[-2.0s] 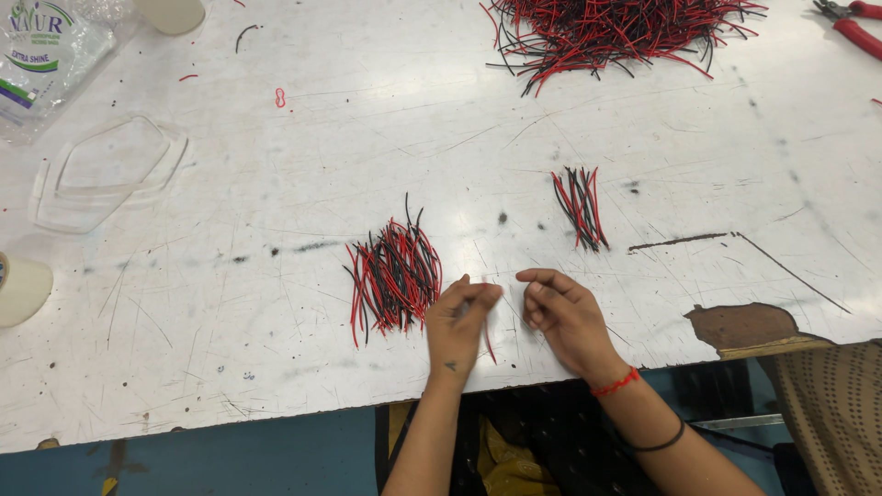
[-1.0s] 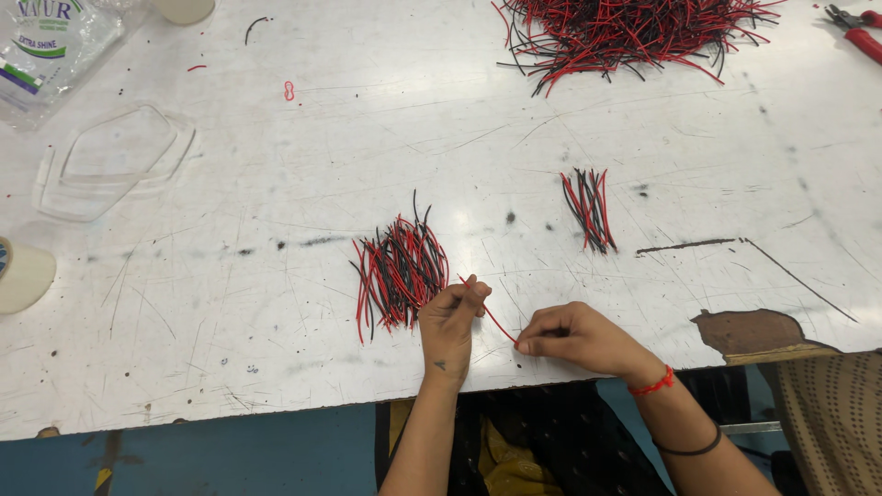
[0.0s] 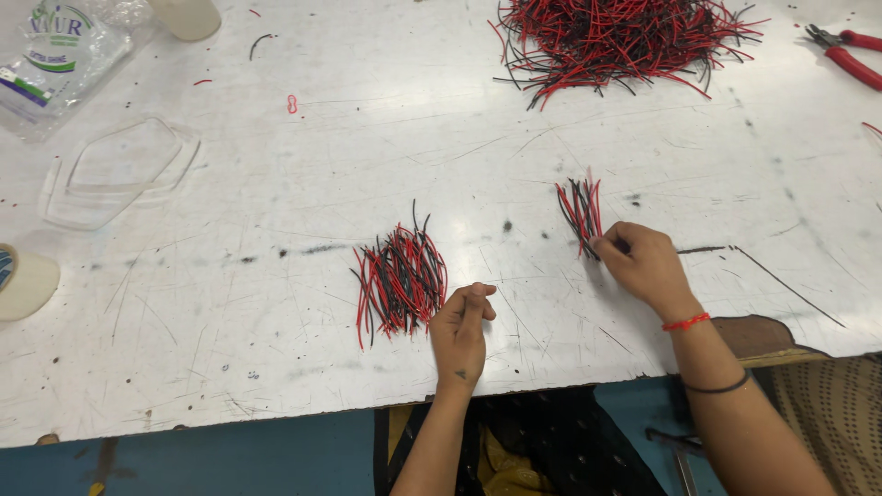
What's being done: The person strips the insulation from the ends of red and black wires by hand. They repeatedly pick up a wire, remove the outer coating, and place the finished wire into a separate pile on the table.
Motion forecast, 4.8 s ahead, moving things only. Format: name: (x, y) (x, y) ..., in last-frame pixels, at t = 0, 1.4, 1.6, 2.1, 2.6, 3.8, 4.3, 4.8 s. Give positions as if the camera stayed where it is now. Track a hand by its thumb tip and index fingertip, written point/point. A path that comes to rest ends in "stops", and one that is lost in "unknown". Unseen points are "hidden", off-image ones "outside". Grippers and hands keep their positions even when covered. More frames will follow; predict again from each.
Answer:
short red wire: hidden (518, 288) (515, 294) (520, 302) (528, 316) (531, 314) (517, 351) (526, 314)
left hand: (478, 286)/(496, 294) (510, 296)/(511, 288) (511, 301)/(511, 292) (522, 307)/(518, 297) (537, 325)/(518, 326) (540, 323)/(529, 325) (537, 321)/(523, 324) (540, 324)/(517, 327)
right hand: (597, 240)/(605, 251) (535, 291)/(524, 279) (527, 297)/(517, 290) (530, 301)/(522, 300) (544, 297)/(540, 301) (542, 298)/(537, 304) (532, 301)/(528, 306) (534, 301)/(528, 306)

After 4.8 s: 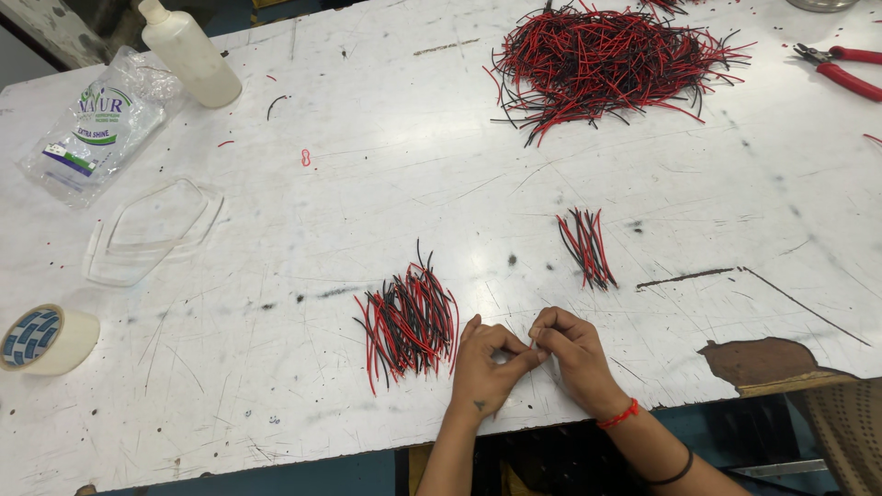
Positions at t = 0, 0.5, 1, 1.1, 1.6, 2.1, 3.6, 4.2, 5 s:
short red wire: (532, 346) (531, 345) (516, 373) (516, 375) (509, 366) (502, 358) hidden (530, 368) (530, 371)
left hand: (544, 356)/(523, 360) (543, 352)/(522, 359) (541, 346)/(517, 355) (541, 346)/(518, 355) (530, 331)/(517, 332) (505, 329)/(512, 331) (547, 355)/(533, 358) (546, 349)/(538, 349) (533, 339)/(521, 349)
right hand: (540, 333)/(534, 338) (538, 330)/(534, 336) (545, 329)/(534, 325) (541, 335)/(532, 332) (525, 343)/(514, 329) (513, 368)/(502, 359) (541, 331)/(543, 339) (543, 330)/(543, 337) (546, 317)/(536, 321)

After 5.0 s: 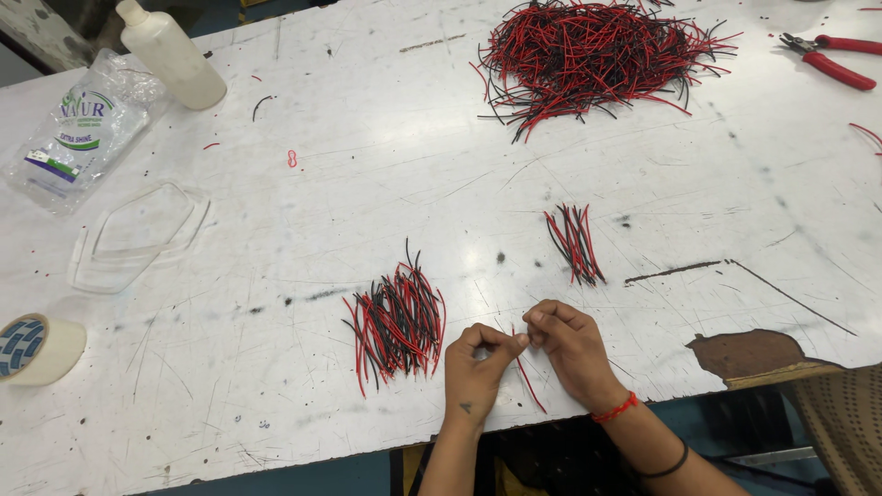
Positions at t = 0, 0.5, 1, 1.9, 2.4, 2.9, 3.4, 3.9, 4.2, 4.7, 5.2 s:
short red wire: (522, 371) (491, 349) (485, 354) hidden hidden hidden hidden hidden hidden hidden hidden
short black wire: hidden hidden hidden hidden hidden hidden (514, 310) (546, 342) (558, 342) (550, 345) (546, 347)
left hand: (525, 339)/(513, 349) (472, 316)/(468, 324) (467, 314)/(466, 325) (474, 323)/(483, 329) (434, 328)/(433, 319) (418, 316)/(409, 325) (493, 333)/(497, 336) (543, 368)/(537, 362) (545, 376)/(541, 371) (545, 377)/(534, 378) (543, 375)/(532, 378)
right hand: (538, 316)/(528, 320) (518, 361)/(511, 366) (507, 395)/(509, 398) (607, 277)/(620, 291) (599, 319)/(614, 334) (593, 317)/(608, 328) (548, 320)/(539, 309) (562, 318)/(550, 316) (577, 310)/(566, 307) (565, 319)/(560, 313) (564, 318)/(557, 308)

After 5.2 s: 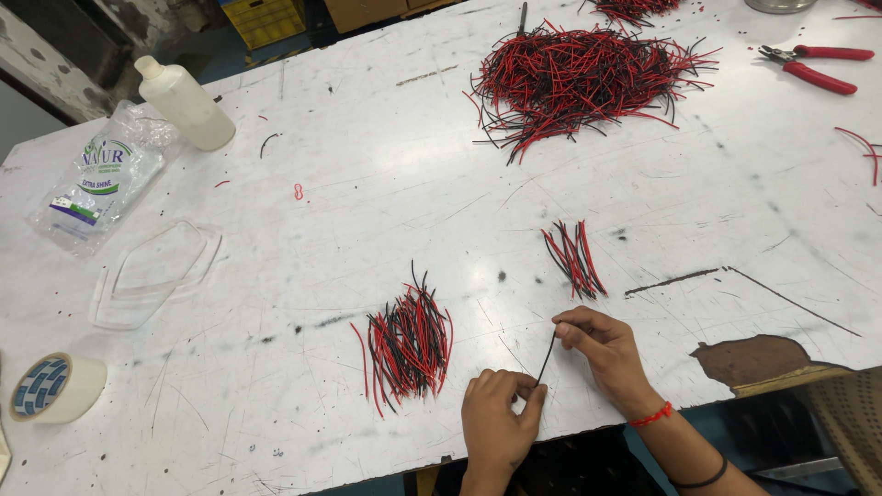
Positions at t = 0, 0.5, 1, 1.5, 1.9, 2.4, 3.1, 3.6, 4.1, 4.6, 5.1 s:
short black wire: (546, 361) (544, 361) (544, 358) (549, 365) (554, 375) (543, 355) (524, 350) (527, 355) (535, 356) (548, 388) (540, 383)
left hand: (543, 388)/(533, 392) (539, 384)/(528, 391) (539, 384)/(525, 389) (546, 390)/(533, 399) (548, 417)/(535, 420) (549, 388)/(533, 364) (520, 358)/(523, 361) (527, 364)/(524, 365) (539, 367)/(534, 366) (544, 357)/(549, 358) (544, 356)/(538, 360)
right hand: (562, 331)/(555, 322) (559, 333)/(556, 321) (574, 327)/(568, 318) (576, 322)/(570, 321) (560, 330)/(570, 341) (546, 326)/(551, 335) (537, 334)/(523, 327) (540, 336)/(536, 344) stops

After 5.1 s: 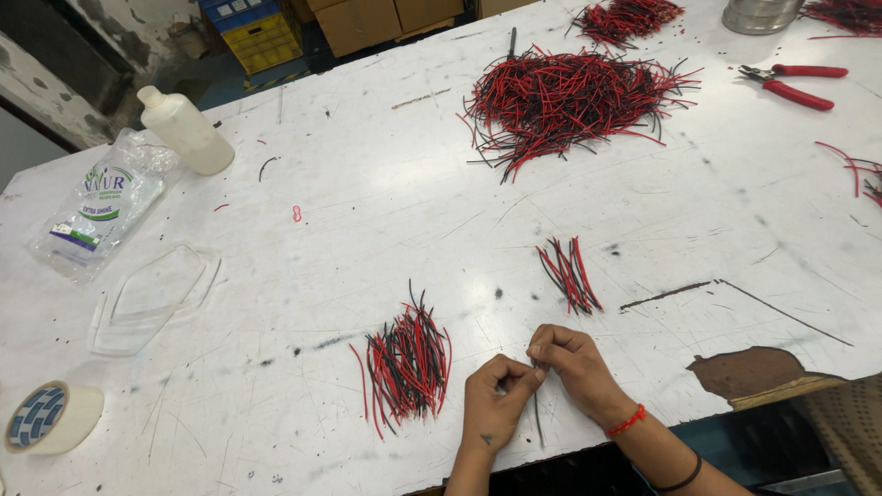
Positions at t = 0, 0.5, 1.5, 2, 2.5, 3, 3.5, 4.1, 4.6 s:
short black wire: (536, 402) (529, 398) (535, 371) (533, 367) (528, 363) (534, 367) (523, 401) (530, 402) (531, 398)

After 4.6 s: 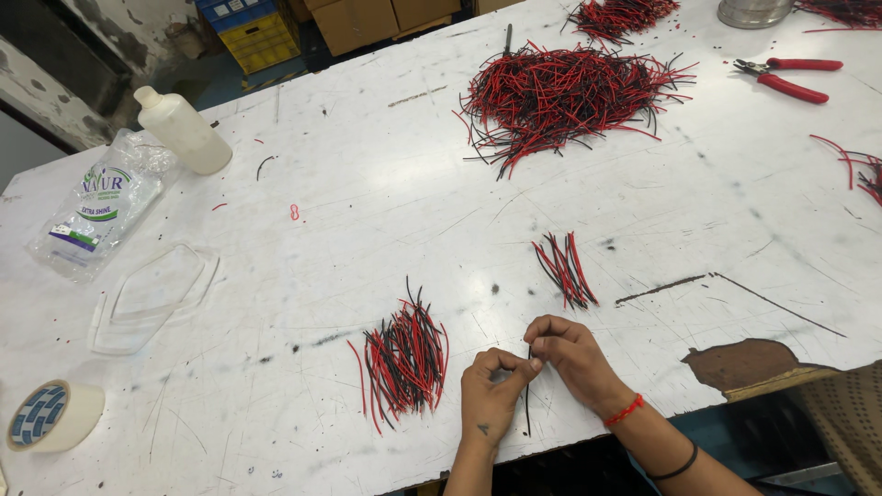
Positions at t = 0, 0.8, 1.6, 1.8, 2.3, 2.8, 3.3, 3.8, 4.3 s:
short black wire: (528, 390) (532, 362) (508, 377) (505, 376) (518, 360) (504, 388) (519, 398) stops
left hand: (538, 363)/(528, 374) (542, 370)/(524, 381) (511, 353)/(501, 364) (508, 353)/(499, 362) (488, 351)/(496, 346) (497, 355)/(506, 359) (519, 370)/(528, 376) (520, 373)/(526, 380) (524, 375)/(522, 382)
right hand: (540, 343)/(531, 341) (537, 343)/(535, 349) (522, 356)/(507, 349) (511, 381)/(499, 375) (519, 364)/(506, 355) (518, 362)/(507, 356) (526, 354)/(517, 356) (525, 361)/(521, 366) (532, 340)/(525, 345)

